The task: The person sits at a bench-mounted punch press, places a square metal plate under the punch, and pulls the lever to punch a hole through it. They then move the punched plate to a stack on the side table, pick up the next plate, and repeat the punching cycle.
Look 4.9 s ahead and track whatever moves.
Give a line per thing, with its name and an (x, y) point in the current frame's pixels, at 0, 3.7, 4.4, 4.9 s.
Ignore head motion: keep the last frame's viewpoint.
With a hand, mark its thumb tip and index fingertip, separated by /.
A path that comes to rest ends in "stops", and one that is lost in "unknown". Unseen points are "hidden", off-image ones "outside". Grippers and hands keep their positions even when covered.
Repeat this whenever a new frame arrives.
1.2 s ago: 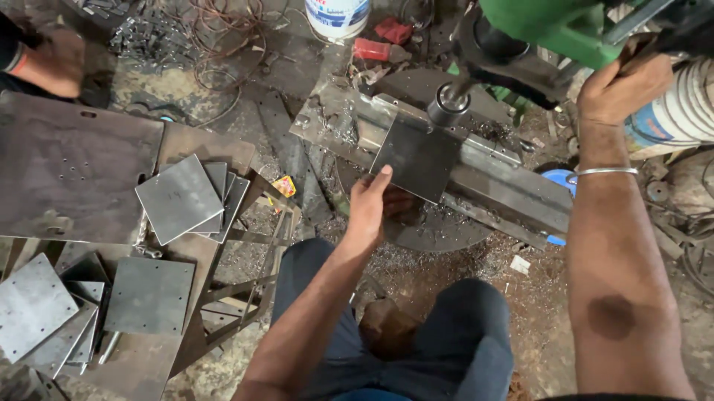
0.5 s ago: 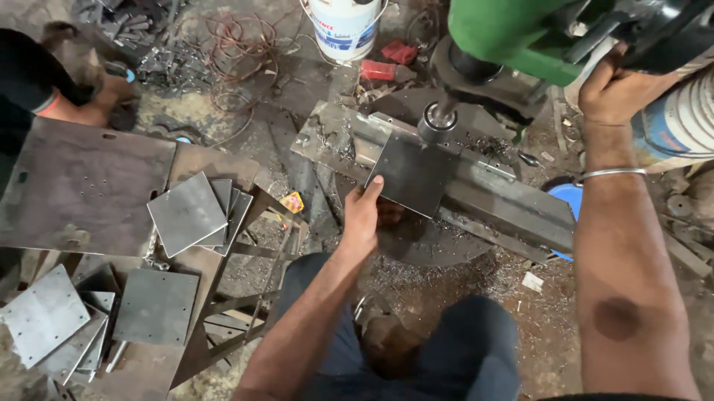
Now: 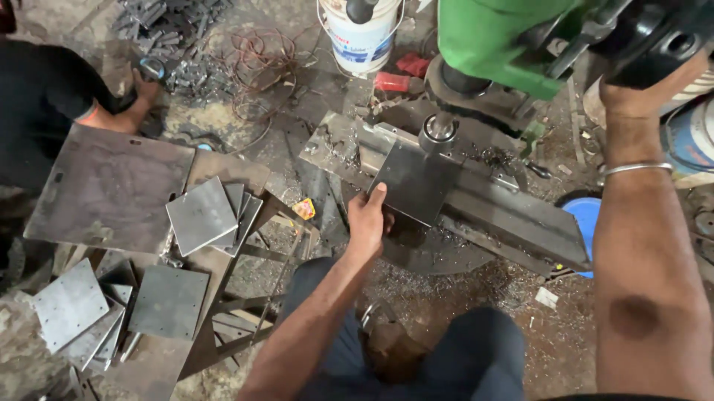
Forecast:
square metal plate: (416, 184) (98, 341) stops
square metal plate: (201, 216) (188, 224) (392, 205) (395, 195)
press feed lever: (656, 53) (589, 154) stops
left hand: (382, 185)/(384, 201) (211, 205)/(203, 204) (388, 205)/(392, 204) (400, 202)/(400, 193)

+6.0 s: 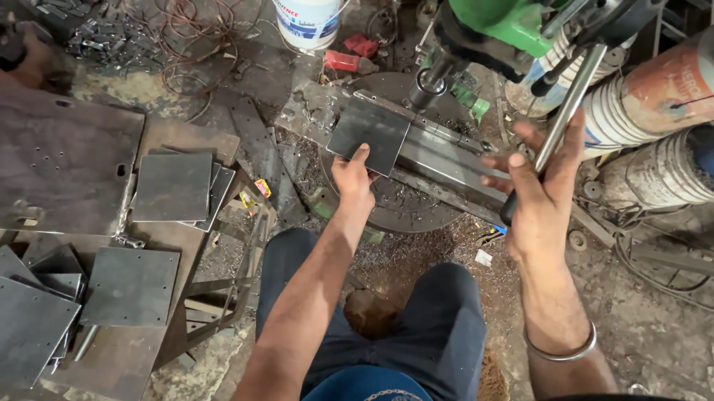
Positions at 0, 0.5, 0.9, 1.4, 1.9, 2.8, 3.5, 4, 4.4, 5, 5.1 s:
press feed lever: (563, 120) (549, 100) (563, 74) (575, 78) (589, 67) (559, 65) (551, 49) (557, 33) (586, 12) (524, 97) (528, 98)
left hand: (366, 145)/(358, 138) (366, 145)/(358, 138) (366, 144)/(358, 134) (370, 142)/(361, 132) (345, 135)/(344, 140) (355, 136)/(353, 148) (359, 135)/(351, 130) (356, 138)/(345, 133) (351, 142)/(344, 148) (352, 134)/(342, 137) (352, 134)/(343, 141)
right hand: (514, 161)/(582, 111) (507, 113)/(503, 122) (544, 57)/(538, 85) (553, 51)/(557, 64) (568, 55)/(576, 45) (578, 37)/(585, 22) (573, 39)/(578, 32) (577, 29)/(586, 19) (611, 10)/outside (509, 127)/(501, 142) (507, 137)/(506, 139)

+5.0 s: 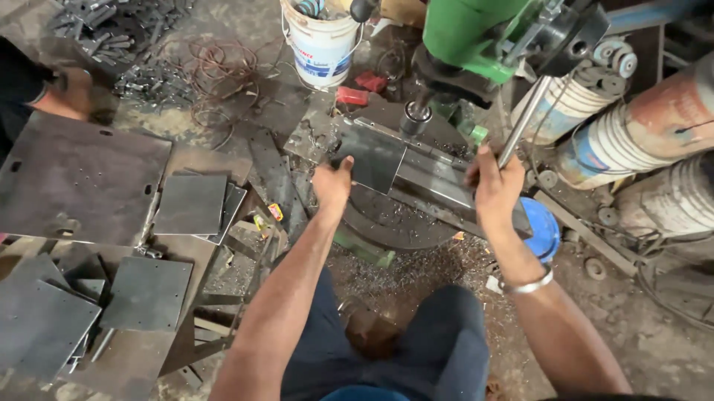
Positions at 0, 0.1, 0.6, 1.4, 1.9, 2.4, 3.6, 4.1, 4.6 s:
square metal plate: (369, 158) (370, 155) (373, 165) (377, 165) (376, 164) (378, 166) (393, 165) stops
press feed lever: (524, 120) (523, 122) (506, 124) (499, 123) (498, 119) (503, 126) (565, 80) (567, 75) (561, 74)
left hand: (350, 156)/(342, 160) (350, 157)/(343, 163) (355, 162)/(353, 173) (367, 172)/(362, 168) (366, 172)/(361, 167) (368, 171)/(363, 166) (357, 165)/(363, 174) (364, 165)/(366, 177) (364, 162)/(364, 175)
right hand: (486, 145)/(481, 159) (482, 154)/(483, 156) (490, 145)/(565, 81) (474, 155)/(531, 101) (470, 156)/(522, 104) (464, 160)/(518, 115) (539, 77)/(539, 85) (541, 78)/(554, 52) (538, 74)/(555, 54)

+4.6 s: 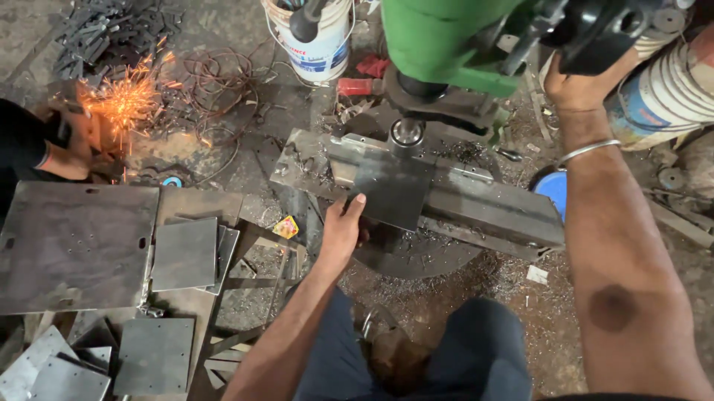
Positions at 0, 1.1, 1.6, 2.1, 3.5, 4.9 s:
square metal plate: (392, 190) (385, 194) (381, 191) (434, 239) (391, 234) (401, 206)
press feed lever: (597, 47) (577, 34) (534, 94) (501, 226) stops
left hand: (362, 196)/(366, 208) (354, 200)/(358, 210) (353, 195)/(361, 204) (411, 249)/(413, 258) (370, 249)/(380, 251) (394, 219)/(392, 212)
right hand: (565, 50)/(586, 21) (568, 30)/(582, 21) (514, 109)/(521, 109) (484, 282)/(613, 210) (447, 328)/(468, 254) (450, 319)/(464, 273)

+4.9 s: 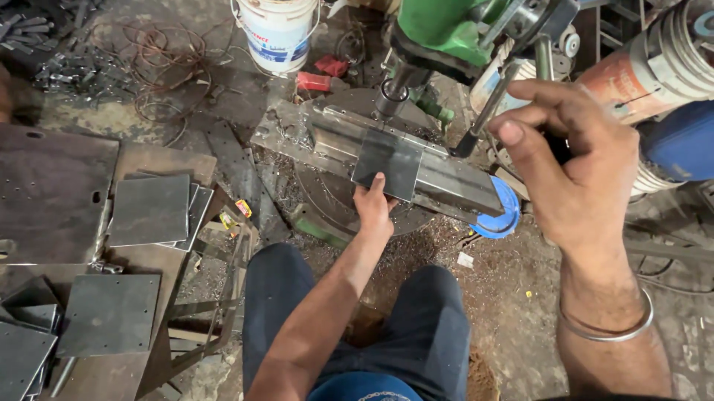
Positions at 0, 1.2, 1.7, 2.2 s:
press feed lever: (543, 72) (513, 76) (521, 62) (531, 60)
right hand: (508, 124)/(520, 90) (491, 83)/(493, 89) (504, 62)/(508, 80) (507, 64)/(516, 56)

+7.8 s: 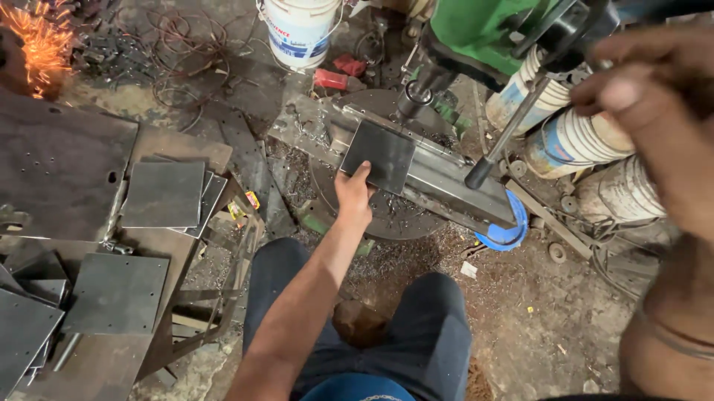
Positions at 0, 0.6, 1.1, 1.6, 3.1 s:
press feed lever: (513, 125) (513, 125) (546, 126) (544, 85) (563, 81)
left hand: (368, 162)/(364, 155) (368, 161)/(363, 153) (372, 161)/(365, 154) (372, 162)/(367, 155) (364, 166)/(372, 174)
right hand: (600, 93)/(599, 60) (519, 142)/(533, 104) (503, 151)/(551, 109) (520, 90)/(518, 91) (534, 78)/(549, 58)

